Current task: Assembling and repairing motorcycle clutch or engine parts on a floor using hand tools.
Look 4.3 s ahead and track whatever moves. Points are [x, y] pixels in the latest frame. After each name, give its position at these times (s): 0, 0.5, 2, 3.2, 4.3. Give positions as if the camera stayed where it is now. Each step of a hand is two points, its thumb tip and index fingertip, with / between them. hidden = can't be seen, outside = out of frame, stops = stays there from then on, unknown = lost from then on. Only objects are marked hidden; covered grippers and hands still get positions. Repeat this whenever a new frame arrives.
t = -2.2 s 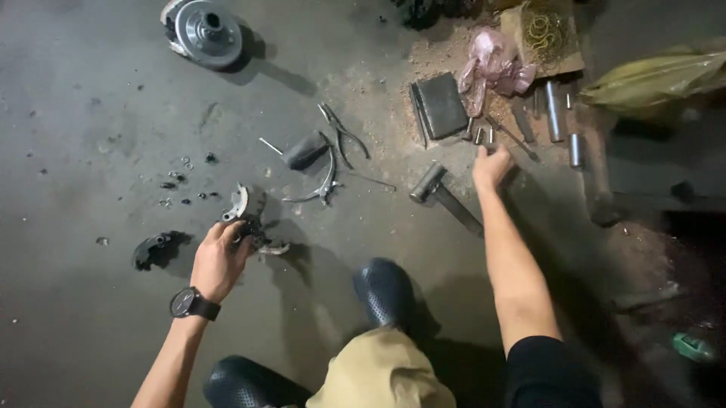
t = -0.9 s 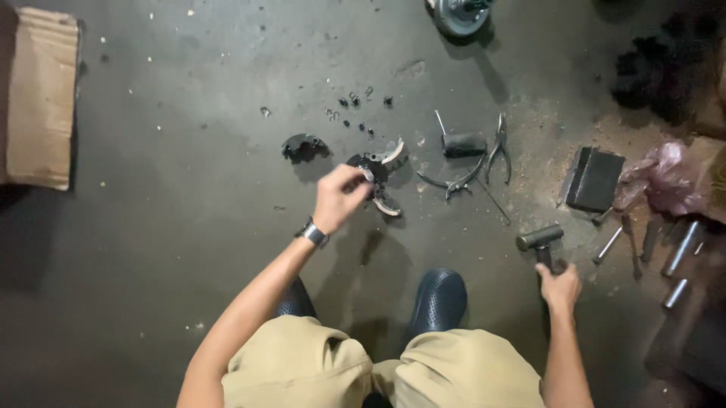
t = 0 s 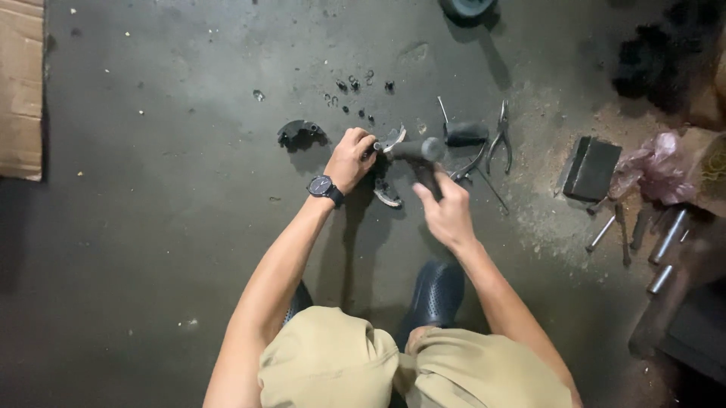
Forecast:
round clutch plate with shoes: [378, 167] [378, 168] [382, 179] [377, 176] [348, 177]
metal hammer: [420, 159] [409, 155] [488, 224] [488, 246] [488, 246]
short dark metal punch tube: [377, 146] [378, 148] [370, 157] [590, 229] [549, 219]
left hand: [374, 152]/[374, 137] [373, 155]/[374, 141] [370, 169]/[368, 156] [367, 187]/[361, 175] [346, 189]/[334, 159]
right hand: [421, 185]/[430, 168] [404, 177]/[411, 148] [493, 246]/[510, 225] [558, 208]/[563, 210] [385, 190]/[399, 164]

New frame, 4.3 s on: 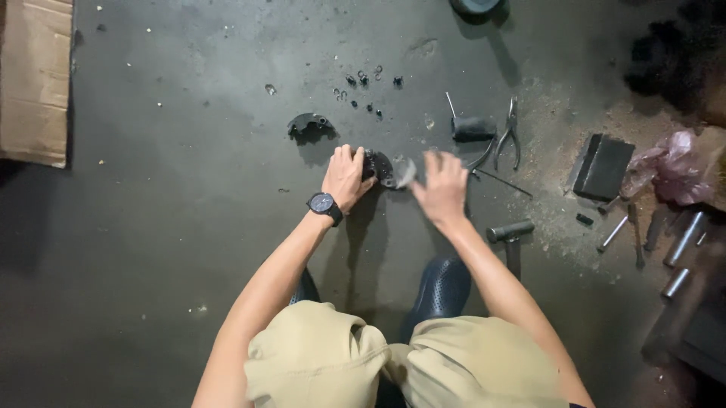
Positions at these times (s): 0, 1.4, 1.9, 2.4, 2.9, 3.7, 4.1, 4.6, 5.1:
left hand: [371, 180]/[360, 149] [373, 179]/[361, 145] [373, 178]/[362, 143] [350, 186]/[360, 140] [376, 197]/[362, 145] [386, 194]/[381, 134] [379, 194]/[364, 143] stops
right hand: [412, 182]/[428, 155] [381, 193]/[390, 171] [398, 166]/[397, 139] [417, 188]/[425, 172] [429, 172]/[431, 150] [419, 156]/[423, 142] [408, 155]/[430, 151] [400, 195]/[400, 169] [416, 162]/[421, 135]

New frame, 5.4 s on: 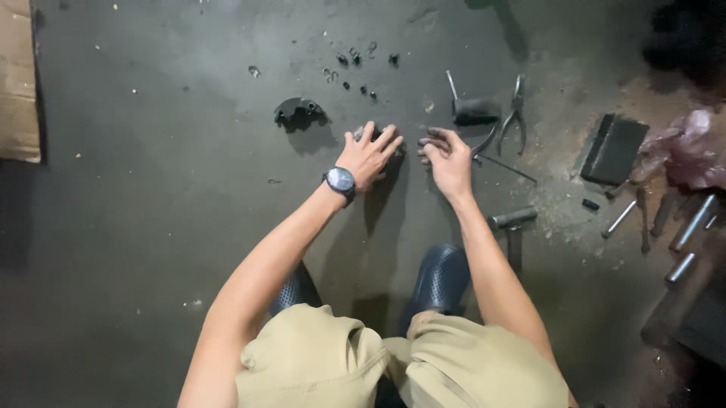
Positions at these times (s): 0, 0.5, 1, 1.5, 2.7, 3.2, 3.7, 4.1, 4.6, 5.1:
round clutch plate with shoes: [379, 147] [362, 172] [324, 175] [373, 155] [367, 144] [368, 145] [367, 146] [368, 146] [368, 153] [369, 143]
small black rubber damper: [373, 94] [373, 94] [373, 94] [373, 94] [380, 89] [376, 127] hidden hidden hidden hidden
left hand: [378, 180]/[401, 134] [306, 178]/[382, 122] [274, 183]/[357, 114] [377, 185]/[388, 135] [361, 167]/[345, 126] [369, 174]/[346, 126] [367, 172]/[346, 127] [370, 173]/[346, 127] [341, 149]/[360, 117] [375, 171]/[346, 123]
right hand: [428, 147]/[430, 132] [431, 142]/[429, 130] [424, 147]/[420, 137] [427, 143]/[425, 135] [378, 93]/[380, 84] [381, 137]/[376, 128] [379, 140]/[375, 130] [402, 137]/[398, 107] [403, 172]/[392, 172] [384, 123]/[402, 108]

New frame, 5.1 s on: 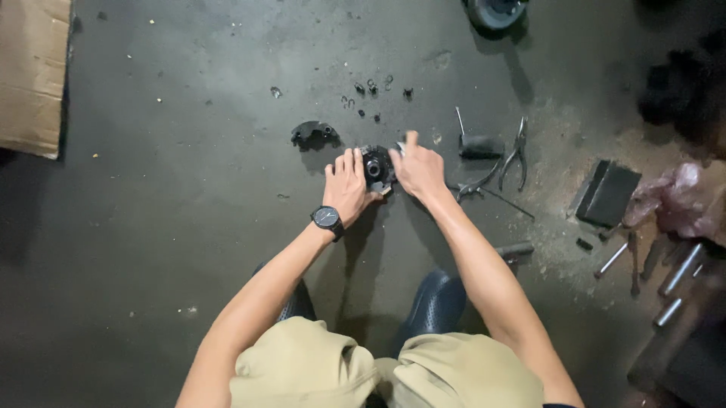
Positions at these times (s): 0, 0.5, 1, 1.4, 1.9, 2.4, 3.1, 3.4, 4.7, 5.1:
small black rubber damper: [377, 118] [390, 118] [386, 153] hidden hidden hidden hidden hidden hidden hidden
left hand: [379, 197]/[356, 149] [374, 195]/[357, 146] [376, 198]/[357, 148] [376, 198]/[357, 149] [377, 201]/[358, 150] [357, 193]/[376, 152] [381, 199]/[364, 147] [380, 195]/[363, 145] [380, 200]/[364, 146] [382, 203]/[383, 147]
right hand: [391, 152]/[410, 139] [388, 122]/[390, 112] [386, 161]/[390, 155] [386, 163]/[390, 161] [412, 156]/[418, 145] [410, 192]/[403, 190] [401, 145]/[425, 134] [370, 122]/[370, 100] [430, 160]/[443, 147] [414, 157]/[418, 138]

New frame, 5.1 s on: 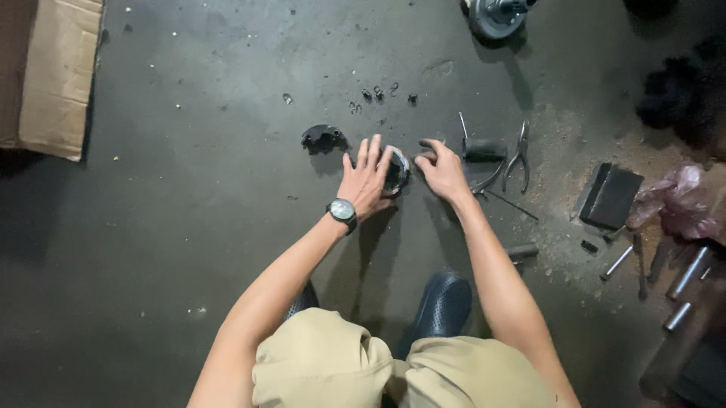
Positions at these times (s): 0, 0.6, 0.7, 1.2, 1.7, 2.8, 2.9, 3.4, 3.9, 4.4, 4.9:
round clutch plate with shoes: [390, 171] [380, 158] [377, 161] [383, 159] [378, 161] stops
circlip pliers with splayed handles: [483, 186] [483, 186] [483, 186] [483, 186] [483, 186] [483, 186] [483, 186] [483, 186] [483, 186] [483, 186] [470, 191]
left hand: [389, 203]/[389, 147] [385, 185]/[405, 144] [384, 184]/[399, 139] [382, 179]/[384, 141] [369, 84]/[376, 81] [367, 176]/[368, 167] [366, 173]/[366, 165] [354, 173]/[355, 167] [362, 178]/[361, 173] [363, 177]/[359, 170] [367, 187]/[366, 175]
right hand: [419, 158]/[423, 140] [416, 95]/[418, 86] [408, 89]/[410, 77] [418, 87]/[418, 80] [394, 93]/[401, 86] [376, 140]/[378, 133] [379, 134]/[382, 124] [390, 87]/[397, 81] [403, 168]/[403, 158] [395, 173]/[400, 167] [483, 194]/[472, 176]

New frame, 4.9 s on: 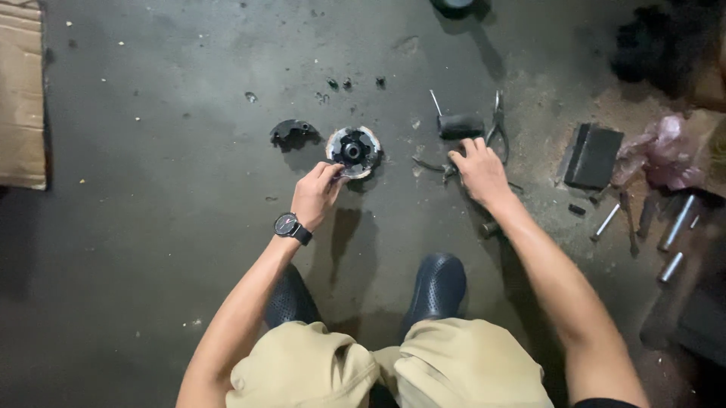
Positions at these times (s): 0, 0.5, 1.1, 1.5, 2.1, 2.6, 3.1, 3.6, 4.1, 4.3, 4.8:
round clutch plate with shoes: [353, 152] [353, 152] [353, 152] [353, 152] [353, 152] [353, 152] [353, 152] [353, 152] [360, 164] [363, 178] [362, 178]
circlip pliers with splayed handles: [450, 170] [442, 152] [392, 138] [388, 128] [379, 147] [351, 145] [348, 149] [357, 152] [376, 140] [397, 143] [405, 148]
left hand: [344, 180]/[341, 167] [356, 185]/[356, 174] [319, 120]/[320, 111] [311, 89]/[319, 86] [321, 84]/[318, 82] [332, 138]/[333, 129] [333, 145]/[329, 139] [344, 150]/[338, 144] [350, 164]/[345, 154] [343, 166]/[339, 164] [349, 150]/[348, 145]
right hand: [464, 171]/[451, 154] [445, 168]/[440, 153] [383, 146]/[382, 149] [385, 139]/[376, 128] [379, 149]/[370, 157] [356, 156]/[358, 168] [355, 161]/[365, 174] [367, 164]/[371, 180] [383, 154]/[382, 150] [398, 155]/[400, 157] [390, 156]/[388, 158]

